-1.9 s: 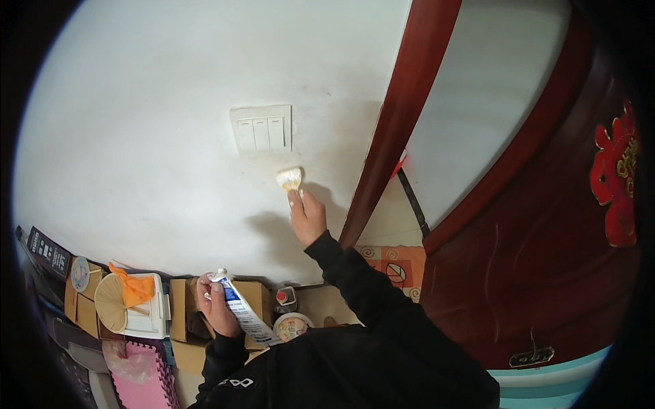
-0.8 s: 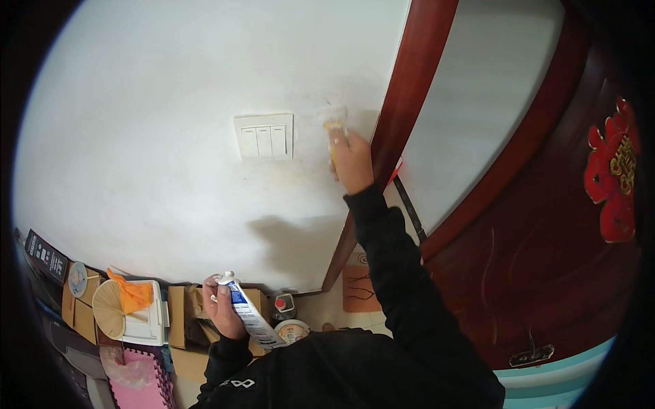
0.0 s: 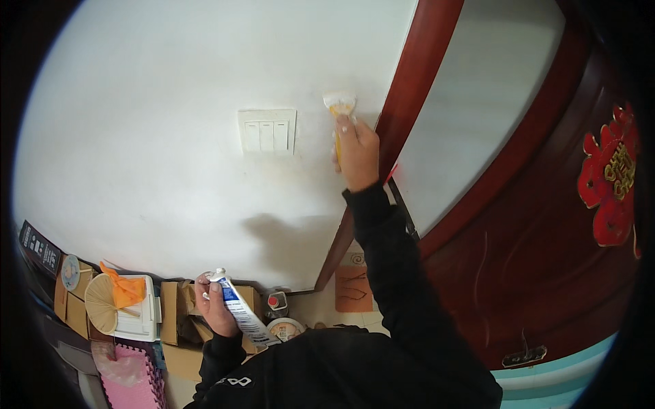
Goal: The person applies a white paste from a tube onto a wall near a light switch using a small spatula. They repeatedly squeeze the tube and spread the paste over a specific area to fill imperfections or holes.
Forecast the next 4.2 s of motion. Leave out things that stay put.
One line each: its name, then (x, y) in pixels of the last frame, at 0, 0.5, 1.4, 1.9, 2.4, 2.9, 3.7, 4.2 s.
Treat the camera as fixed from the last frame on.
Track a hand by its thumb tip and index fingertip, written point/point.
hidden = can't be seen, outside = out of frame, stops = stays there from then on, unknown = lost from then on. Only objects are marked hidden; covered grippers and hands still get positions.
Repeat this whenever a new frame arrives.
small yellow spatula: (340, 113) (321, 129) (304, 188) (330, 178) (329, 182) (328, 186) (305, 172) (299, 226)
white and blue paste tube: (242, 310) (242, 311) (243, 310) (242, 308) (241, 308) (241, 308) (241, 311) (254, 291)
left hand: (214, 284)/(213, 276) (215, 283)/(215, 276) (215, 282)/(215, 275) (213, 280)/(214, 272) (214, 279)/(215, 271) (214, 279)/(214, 271) (214, 282)/(213, 274) (229, 265)/(223, 254)
right hand: (341, 124)/(336, 143) (318, 139)/(314, 158) (303, 191)/(303, 206) (328, 176)/(325, 192) (331, 179)/(325, 193) (329, 184)/(323, 197) (302, 178)/(300, 194) (289, 240)/(286, 229)

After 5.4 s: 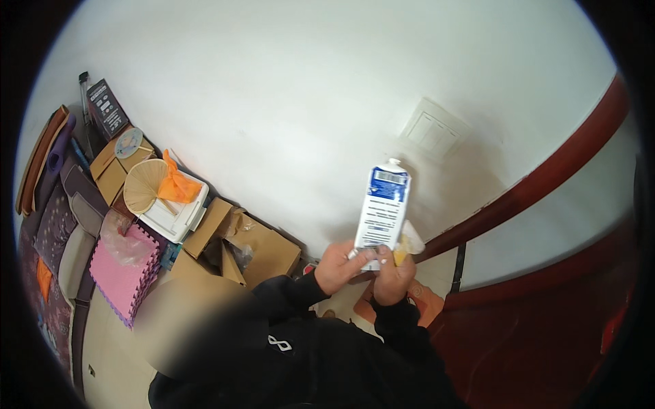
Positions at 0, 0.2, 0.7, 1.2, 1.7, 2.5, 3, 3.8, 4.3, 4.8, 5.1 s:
small yellow spatula: (406, 245) (401, 247) (395, 237) (395, 239) (401, 237) (429, 228) (424, 231) (423, 222) (438, 204) (428, 205) (419, 208)
white and blue paste tube: (383, 210) (380, 210) (380, 210) (379, 210) (383, 222) (401, 231) (397, 237) (397, 233) (410, 225) (417, 207) (416, 189)
left hand: (369, 250)/(377, 241) (366, 250)/(377, 244) (362, 241)/(369, 236) (374, 238)/(378, 231) (383, 239)/(385, 231) (401, 243)/(406, 232) (397, 221)/(395, 226) (400, 207)/(391, 189) (405, 198)/(399, 185) (415, 189)/(414, 181) (411, 189)/(412, 182)
right hand: (381, 248)/(381, 238) (377, 254)/(376, 243) (376, 239)/(375, 231) (386, 237)/(386, 230) (395, 239)/(397, 237) (418, 226)/(414, 227) (411, 232)/(409, 232) (408, 218)/(410, 221) (419, 204)/(426, 193) (425, 204)/(433, 189) (421, 203)/(431, 188)

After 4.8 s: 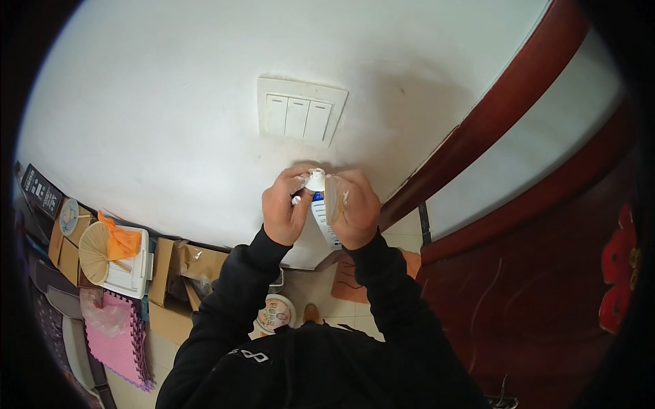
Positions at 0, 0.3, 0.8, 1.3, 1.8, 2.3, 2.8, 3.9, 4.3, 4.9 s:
small yellow spatula: (334, 200) (323, 208) (297, 201) (321, 198) (365, 190) (342, 199) (323, 215) (332, 210) (320, 205) (304, 188)
white and blue paste tube: (320, 208) (313, 187) (306, 178) (311, 177) (328, 219) (328, 217) (322, 186) (324, 190) (322, 178) (318, 164)
left hand: (312, 187)/(304, 180) (309, 186)/(304, 180) (304, 185)/(295, 175) (308, 187)/(294, 171) (315, 209)/(308, 185) (318, 191)/(312, 177) (317, 184)/(311, 177) (316, 193)/(310, 181) (320, 185)/(306, 179) (314, 178)/(307, 170)
right hand: (332, 197)/(332, 181) (327, 199)/(328, 181) (316, 192)/(319, 184) (326, 185)/(335, 179) (339, 191)/(341, 189) (344, 197)/(345, 183) (333, 195)/(336, 182) (344, 205)/(344, 189) (340, 196)/(339, 180) (328, 182)/(339, 184)

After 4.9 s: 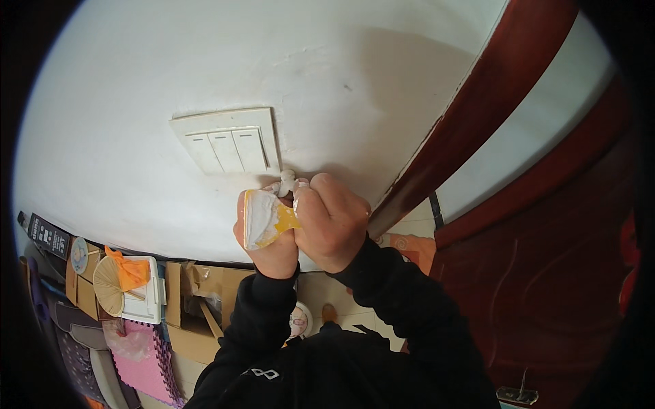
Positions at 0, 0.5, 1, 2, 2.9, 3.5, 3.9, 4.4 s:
small yellow spatula: (270, 219) (316, 195) (337, 215) (294, 182) (286, 176) (267, 187) (281, 177) (321, 190)
white and blue paste tube: (286, 185) (310, 224) (287, 297) (270, 327) (257, 329) (252, 332) (251, 334) (256, 335)
left hand: (286, 201)/(275, 194) (295, 198)/(285, 200) (261, 271)/(250, 271) (238, 302)/(227, 303) (221, 308)/(210, 307) stops
right hand: (300, 205)/(310, 208) (318, 202)/(326, 192) (332, 224)/(333, 227) (289, 195)/(287, 201) (279, 187)/(276, 195) (262, 194)/(259, 202) (278, 190)/(279, 198) (321, 197)/(324, 212)

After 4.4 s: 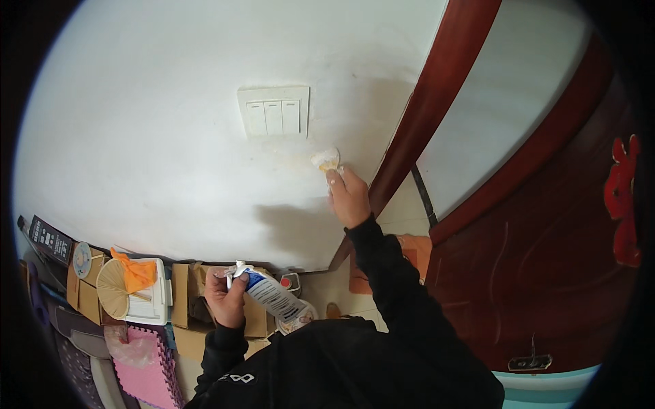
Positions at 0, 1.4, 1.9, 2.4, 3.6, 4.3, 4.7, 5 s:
small yellow spatula: (329, 166) (314, 174) (299, 170) (299, 177) (325, 180) (352, 157) (354, 157) (353, 90)
right hand: (329, 170)/(331, 184) (313, 181)/(310, 191) (296, 175)/(295, 183) (296, 184)/(295, 193) (326, 182)/(324, 193) (351, 151)/(343, 164) (354, 153)/(345, 161) (353, 100)/(343, 114)

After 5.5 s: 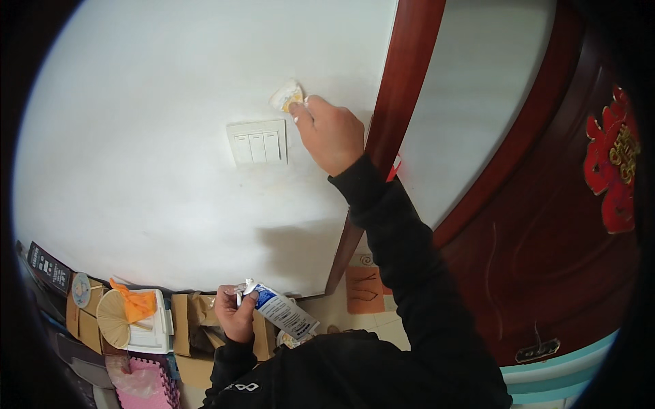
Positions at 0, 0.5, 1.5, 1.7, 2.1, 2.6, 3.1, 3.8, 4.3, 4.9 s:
small yellow spatula: (292, 102) (301, 98) (312, 138) (308, 175) (309, 169) (300, 191) (300, 200) (292, 185) (297, 180) (330, 173)
right hand: (298, 107)/(313, 119) (307, 102)/(329, 112) (311, 144)/(321, 159) (308, 181)/(318, 193) (309, 174)/(317, 187) (301, 193)/(309, 204) (299, 205)/(306, 215) (297, 190)/(310, 194) (305, 186)/(315, 190) (328, 176)/(330, 187)

